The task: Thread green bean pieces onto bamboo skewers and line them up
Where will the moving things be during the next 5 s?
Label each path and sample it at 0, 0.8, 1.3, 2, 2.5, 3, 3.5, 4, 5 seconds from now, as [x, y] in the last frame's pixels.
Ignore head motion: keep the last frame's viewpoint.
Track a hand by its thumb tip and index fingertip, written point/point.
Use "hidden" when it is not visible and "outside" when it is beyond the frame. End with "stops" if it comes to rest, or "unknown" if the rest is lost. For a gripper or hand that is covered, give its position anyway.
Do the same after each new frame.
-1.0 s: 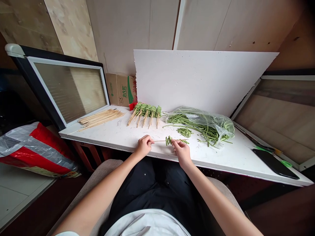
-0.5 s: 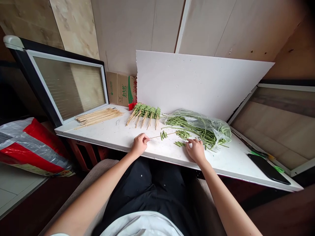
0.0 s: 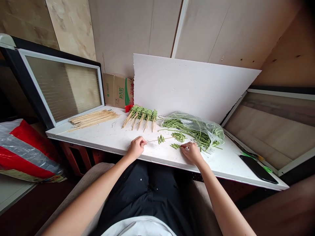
green bean piece: [181, 147] [181, 141] stops
right hand: [182, 147]/[181, 147] [181, 141]/[179, 140] stops

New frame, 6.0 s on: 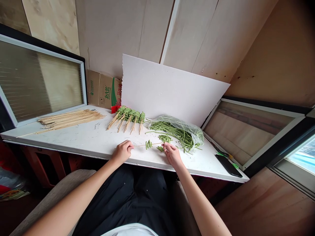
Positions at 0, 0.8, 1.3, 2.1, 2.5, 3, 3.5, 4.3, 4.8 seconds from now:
green bean piece: [164, 144] [163, 145] [163, 146] [154, 146] [153, 143] [152, 140] hidden hidden hidden
green bean piece: hidden hidden hidden hidden hidden [164, 150] [167, 144] stops
right hand: [165, 143]/[164, 144] [163, 144]/[162, 146] [163, 144]/[162, 146] [154, 146]/[154, 149] [160, 143]/[157, 144] [163, 149]/[165, 150] [166, 144]/[166, 143] stops

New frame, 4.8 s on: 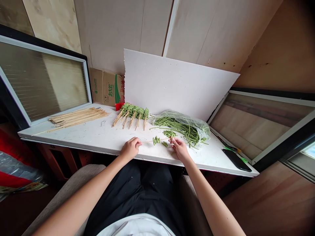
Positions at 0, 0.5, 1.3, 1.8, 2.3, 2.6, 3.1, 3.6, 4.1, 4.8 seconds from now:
green bean piece: [171, 140] [171, 139] [170, 140] [171, 139] [170, 139] [169, 139] [161, 141] [160, 138] [160, 138] hidden
green bean piece: hidden hidden hidden hidden hidden hidden hidden hidden [172, 152] [175, 139]
right hand: [173, 138]/[170, 140] [173, 138]/[170, 139] [171, 139]/[169, 141] [173, 138]/[171, 139] [171, 137]/[169, 139] [168, 137]/[167, 141] [162, 139]/[161, 144] [168, 137]/[166, 139] [171, 154]/[172, 153] [176, 140]/[176, 138]

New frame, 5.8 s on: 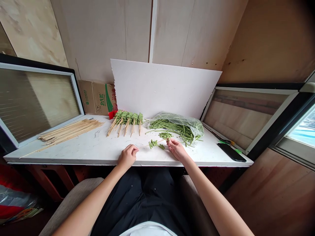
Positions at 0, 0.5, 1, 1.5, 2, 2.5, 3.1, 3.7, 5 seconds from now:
right hand: [169, 141]/[169, 142] [168, 142]/[168, 141] [168, 141]/[168, 140] [168, 141]/[168, 140] [168, 142]/[168, 141] [168, 141]/[167, 141] [166, 140]/[166, 144] [166, 141]/[166, 144] [164, 141]/[164, 146]

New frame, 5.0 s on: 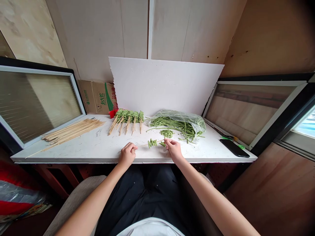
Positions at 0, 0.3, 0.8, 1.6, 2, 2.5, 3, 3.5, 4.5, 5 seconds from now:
green bean piece: [165, 140] [164, 140] [159, 143] [157, 140] [157, 140] hidden hidden hidden hidden hidden
green bean piece: hidden hidden hidden [163, 143] [164, 143] [167, 138] stops
right hand: [164, 138]/[165, 143] [165, 139]/[164, 141] [159, 141]/[161, 145] [169, 138]/[165, 137] [164, 145]/[164, 143] [167, 139]/[166, 137] [170, 137]/[167, 137] [170, 137]/[166, 137] [169, 138]/[165, 138] [169, 138]/[167, 139]

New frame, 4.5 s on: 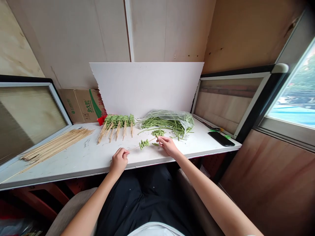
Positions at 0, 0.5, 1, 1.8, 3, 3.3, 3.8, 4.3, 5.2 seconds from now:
green bean piece: [157, 138] [159, 139] [157, 139] [157, 138] [155, 139] [154, 139] [154, 139] [154, 138] [151, 141]
right hand: [159, 138]/[156, 139] [159, 138]/[158, 139] [157, 138]/[156, 141] [157, 137]/[156, 138] [155, 138]/[155, 141] [155, 138]/[155, 140] [154, 139]/[154, 140] [155, 138]/[154, 140] [151, 141]/[152, 146]

